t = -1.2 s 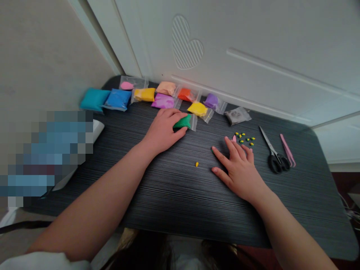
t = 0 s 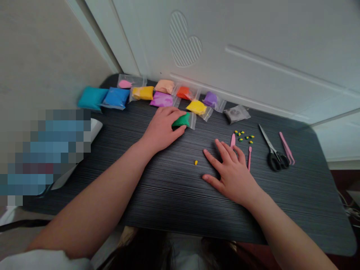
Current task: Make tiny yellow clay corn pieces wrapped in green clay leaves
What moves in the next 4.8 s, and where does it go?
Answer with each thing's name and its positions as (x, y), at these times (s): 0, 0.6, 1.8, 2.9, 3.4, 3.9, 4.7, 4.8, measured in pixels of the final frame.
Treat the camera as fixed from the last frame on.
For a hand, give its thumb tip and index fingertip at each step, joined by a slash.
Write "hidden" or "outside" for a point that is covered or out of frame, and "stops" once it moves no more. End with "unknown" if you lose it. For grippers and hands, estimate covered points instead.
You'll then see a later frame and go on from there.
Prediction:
right hand: (207, 174)/(208, 150) (209, 171)/(211, 147) (208, 171)/(209, 149) (210, 166)/(212, 145) (216, 151)/(217, 148) (212, 148)/(211, 148) (212, 168)/(209, 152) (210, 169)/(208, 152)

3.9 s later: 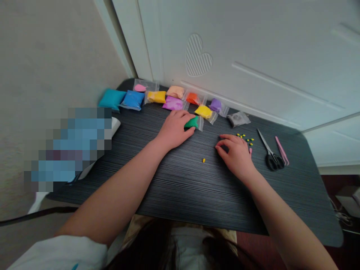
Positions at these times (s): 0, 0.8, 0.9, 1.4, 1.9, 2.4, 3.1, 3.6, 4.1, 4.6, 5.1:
pink plastic clay knife: (236, 142) (236, 142) (236, 142) (236, 142) (236, 142) (236, 142) (234, 150) (229, 149) (228, 148) (219, 152) (219, 153)
right hand: (218, 147)/(217, 148) (218, 165)/(215, 151) (217, 165)/(214, 151) (216, 168)/(214, 152) (218, 169)/(216, 152) (217, 170)/(214, 154) (232, 160)/(233, 155) (233, 154)/(231, 155) (230, 154)/(229, 151) (225, 160)/(220, 151) (225, 161)/(219, 151)

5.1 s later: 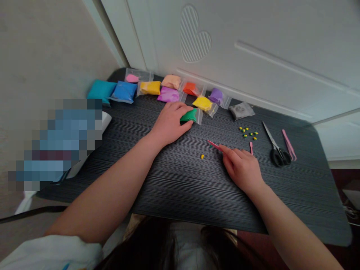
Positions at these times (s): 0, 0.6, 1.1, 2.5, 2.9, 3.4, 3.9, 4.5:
pink plastic clay knife: (219, 149) (217, 148) (218, 148) (222, 135) stops
left hand: (192, 122)/(194, 110) (191, 122)/(194, 110) (192, 122)/(194, 110) (198, 121)/(200, 116) (215, 139)/(216, 137) (219, 143)/(220, 148) (218, 145)/(218, 146) (213, 138)/(215, 137)
right hand: (225, 158)/(219, 147) (224, 157)/(219, 147) (225, 155)/(220, 145) (217, 145)/(214, 144) (224, 144)/(221, 140) (224, 151)/(221, 145) (224, 152)/(222, 144) (226, 151)/(224, 142)

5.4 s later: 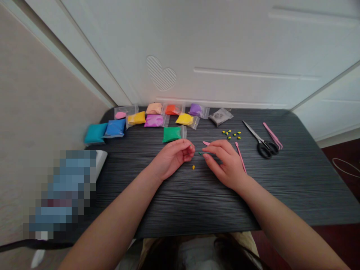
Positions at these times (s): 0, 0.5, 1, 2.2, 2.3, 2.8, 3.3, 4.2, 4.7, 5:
left hand: (190, 144)/(192, 149) (192, 147)/(195, 147) (193, 149)/(193, 147) (191, 147)/(190, 146) (192, 148)/(189, 146) (189, 142)/(190, 145) (190, 144)/(192, 144) (190, 144)/(193, 141) (192, 150)/(194, 137) (189, 143)/(192, 137)

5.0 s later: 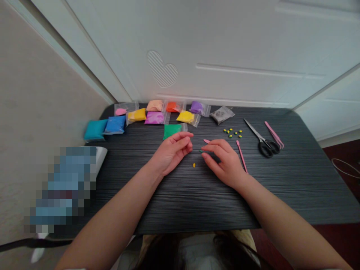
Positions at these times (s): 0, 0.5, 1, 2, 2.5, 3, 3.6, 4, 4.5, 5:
tiny green clay piece: (195, 144) (194, 143) hidden hidden hidden (203, 157) (204, 156) (204, 156) hidden hidden
left hand: (190, 141)/(193, 135) (191, 142)/(193, 132) (194, 144)/(193, 139) (201, 150)/(204, 139) (186, 137)/(189, 135) (184, 131)/(187, 130) stops
right hand: (205, 157)/(202, 150) (206, 157)/(201, 150) (206, 157)/(202, 150) (204, 155)/(200, 150) (208, 152)/(205, 150) (209, 162)/(204, 159) (214, 165)/(205, 156) (214, 165)/(205, 157) (212, 169)/(203, 162) (213, 167)/(204, 159)

